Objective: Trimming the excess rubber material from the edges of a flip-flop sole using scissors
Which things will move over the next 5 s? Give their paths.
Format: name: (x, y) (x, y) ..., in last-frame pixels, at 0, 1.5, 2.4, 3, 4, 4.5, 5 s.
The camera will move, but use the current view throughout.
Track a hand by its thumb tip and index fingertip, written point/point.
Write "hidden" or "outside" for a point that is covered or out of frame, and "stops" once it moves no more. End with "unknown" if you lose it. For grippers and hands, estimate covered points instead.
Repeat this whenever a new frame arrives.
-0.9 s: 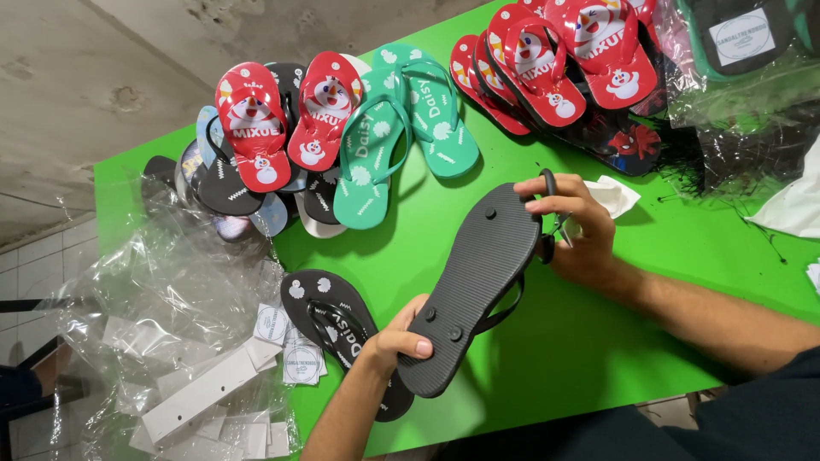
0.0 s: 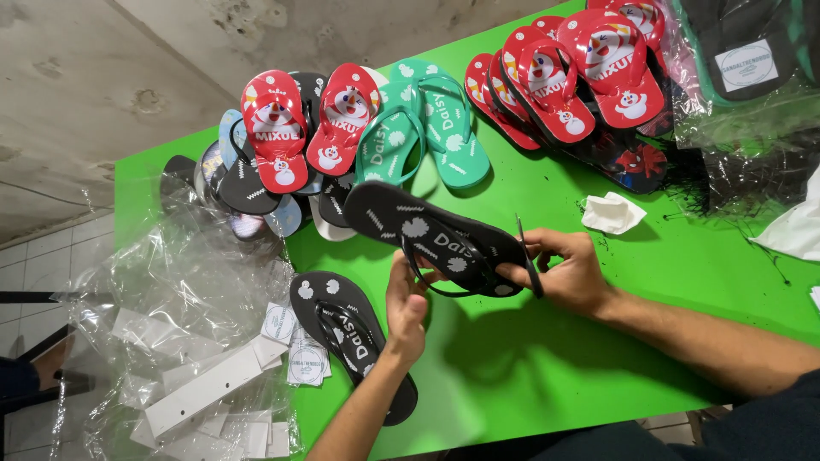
black Daisy flip-flop: (436, 239) (417, 255) stops
black-handled scissors: (529, 260) (511, 285) stops
left hand: (417, 298)/(428, 254) (415, 282)/(406, 267) (423, 287)/(411, 266) stops
right hand: (499, 269)/(508, 249) (502, 315)/(504, 276) (489, 301)/(491, 270) (488, 295)/(493, 264) (490, 291)/(497, 268) stops

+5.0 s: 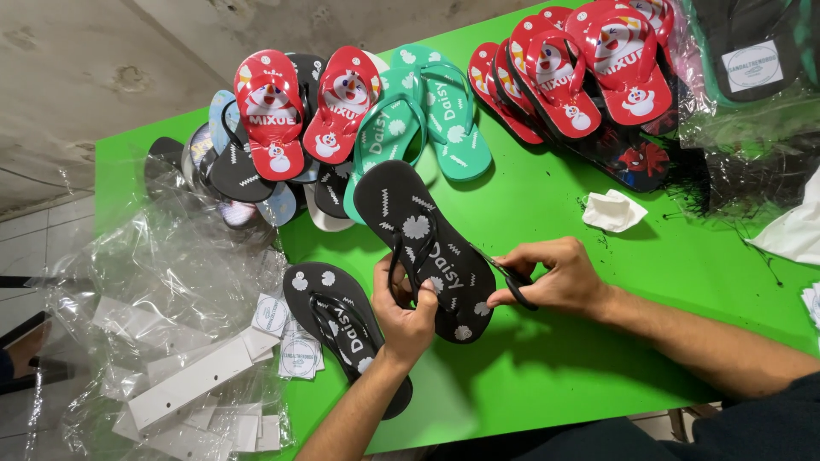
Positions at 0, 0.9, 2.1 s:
black Daisy flip-flop: (424, 250) (431, 252) (455, 259)
left hand: (424, 281)/(411, 257) (427, 282)/(416, 261) (459, 297)/(438, 262)

